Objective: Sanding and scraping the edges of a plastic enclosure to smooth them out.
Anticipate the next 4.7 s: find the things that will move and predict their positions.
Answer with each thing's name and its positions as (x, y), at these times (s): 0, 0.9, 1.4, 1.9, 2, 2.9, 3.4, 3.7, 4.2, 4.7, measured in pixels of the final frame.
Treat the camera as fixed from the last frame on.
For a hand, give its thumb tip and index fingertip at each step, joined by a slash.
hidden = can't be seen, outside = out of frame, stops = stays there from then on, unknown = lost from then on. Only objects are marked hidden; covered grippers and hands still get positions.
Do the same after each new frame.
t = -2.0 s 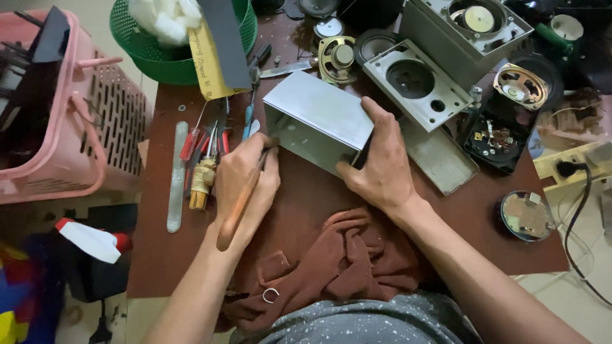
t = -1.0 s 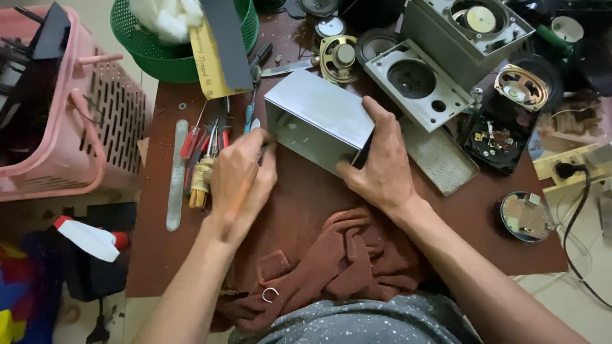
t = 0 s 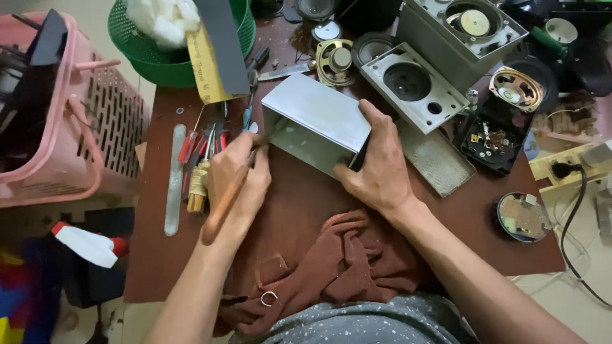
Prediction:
wooden-handled knife: (235, 187) (240, 187) (241, 184) (241, 183) (253, 192) (247, 192) (245, 190) (250, 192) (243, 183) (266, 202)
left hand: (262, 149)/(267, 147) (269, 152)/(270, 149) (262, 149)/(263, 146) (265, 150)/(266, 146) (274, 153)/(276, 150) (265, 151)/(267, 145) (269, 145)/(270, 145) (273, 153)/(275, 148) (269, 149)/(269, 145) (286, 167)/(289, 157)

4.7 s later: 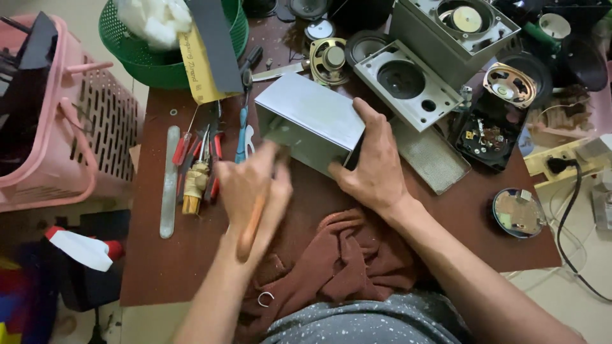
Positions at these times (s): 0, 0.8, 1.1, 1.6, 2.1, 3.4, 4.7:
wooden-handled knife: (261, 203) (264, 207) (260, 208) (250, 202) (248, 196) (248, 196) (269, 199)
left hand: (281, 167)/(283, 157) (283, 163)/(289, 161) (280, 161)/(285, 161) (269, 157)/(272, 155) (272, 156)/(274, 155) (274, 156)/(280, 153) (280, 162)/(286, 159)

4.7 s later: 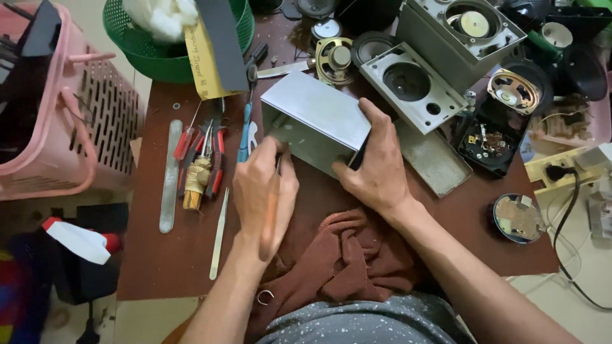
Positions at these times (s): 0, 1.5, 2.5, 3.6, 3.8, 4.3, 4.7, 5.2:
wooden-handled knife: (273, 197) (263, 189) (277, 203) (284, 207) (318, 224) (309, 213) (317, 223) (298, 199)
left hand: (285, 160)/(290, 157) (278, 152)/(281, 150) (287, 160)/(291, 156) (290, 166)/(294, 161) (318, 182)/(321, 178) (299, 175)/(303, 165) (305, 183)/(310, 174) (291, 172)/(295, 157)

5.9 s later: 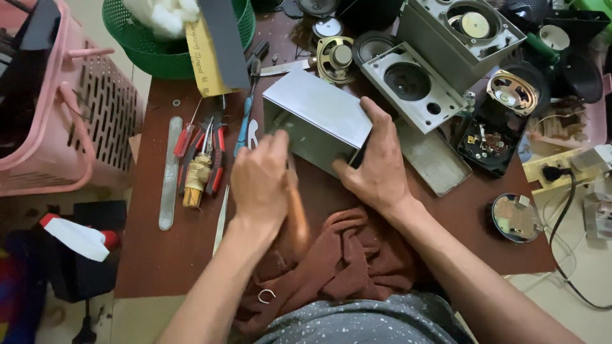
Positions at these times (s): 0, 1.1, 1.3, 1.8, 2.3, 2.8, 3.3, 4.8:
wooden-handled knife: (293, 195) (276, 194) (299, 214) (289, 199) (294, 215) (226, 186) (210, 167) (228, 153)
left hand: (281, 169)/(285, 150) (281, 163)/(287, 154) (307, 180)/(313, 170) (288, 182)/(295, 159) (313, 179)/(317, 175) (286, 153)/(288, 147) (271, 138)/(274, 132) (271, 141)/(273, 132)
right hand: (341, 161)/(364, 96) (341, 163)/(365, 97) (341, 163)/(365, 97) (342, 163)/(365, 97) (342, 163)/(365, 97) (333, 143)/(365, 95) (343, 113)/(368, 74) (330, 111)/(349, 92)

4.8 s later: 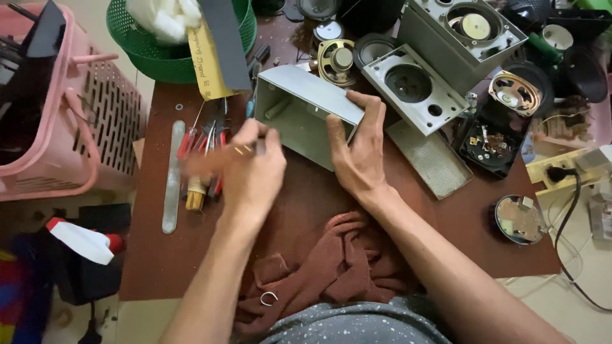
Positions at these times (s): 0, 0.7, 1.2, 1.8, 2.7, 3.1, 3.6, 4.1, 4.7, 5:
gray plastic enclosure: (309, 115) (307, 115) (306, 116) (305, 116) (301, 117) (300, 117) stops
wooden-handled knife: (229, 156) (255, 185) (229, 159) (241, 172) (247, 177) (243, 173) (253, 184) (280, 213) (297, 232) (296, 235)
left hand: (273, 143)/(275, 135) (283, 156)/(284, 151) (268, 136)/(271, 136) (272, 145)/(276, 148) (287, 154)/(293, 153) (273, 153)/(282, 148) (294, 166)/(302, 165) (293, 168)/(300, 164) (301, 173)/(301, 173) (303, 175)/(302, 179)
right hand: (331, 114)/(349, 95) (327, 118)/(348, 96) (327, 119)/(347, 97) (325, 119)/(346, 97) (322, 121)/(342, 98) (317, 125)/(340, 98) (320, 124)/(340, 99) (316, 126)/(339, 98) stops

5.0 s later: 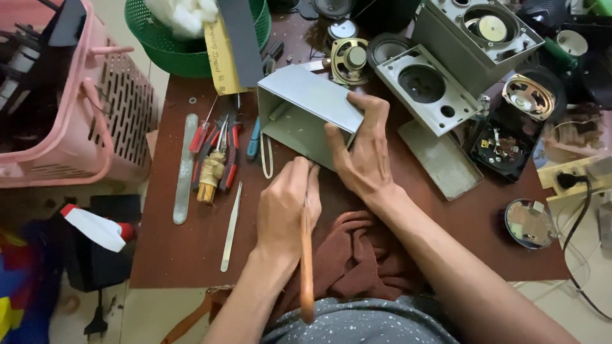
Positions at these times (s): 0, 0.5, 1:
wooden-handled knife: (306, 229) (268, 199) (287, 210)
left hand: (314, 171)/(313, 174) (285, 150)/(285, 148) (303, 168)/(310, 160)

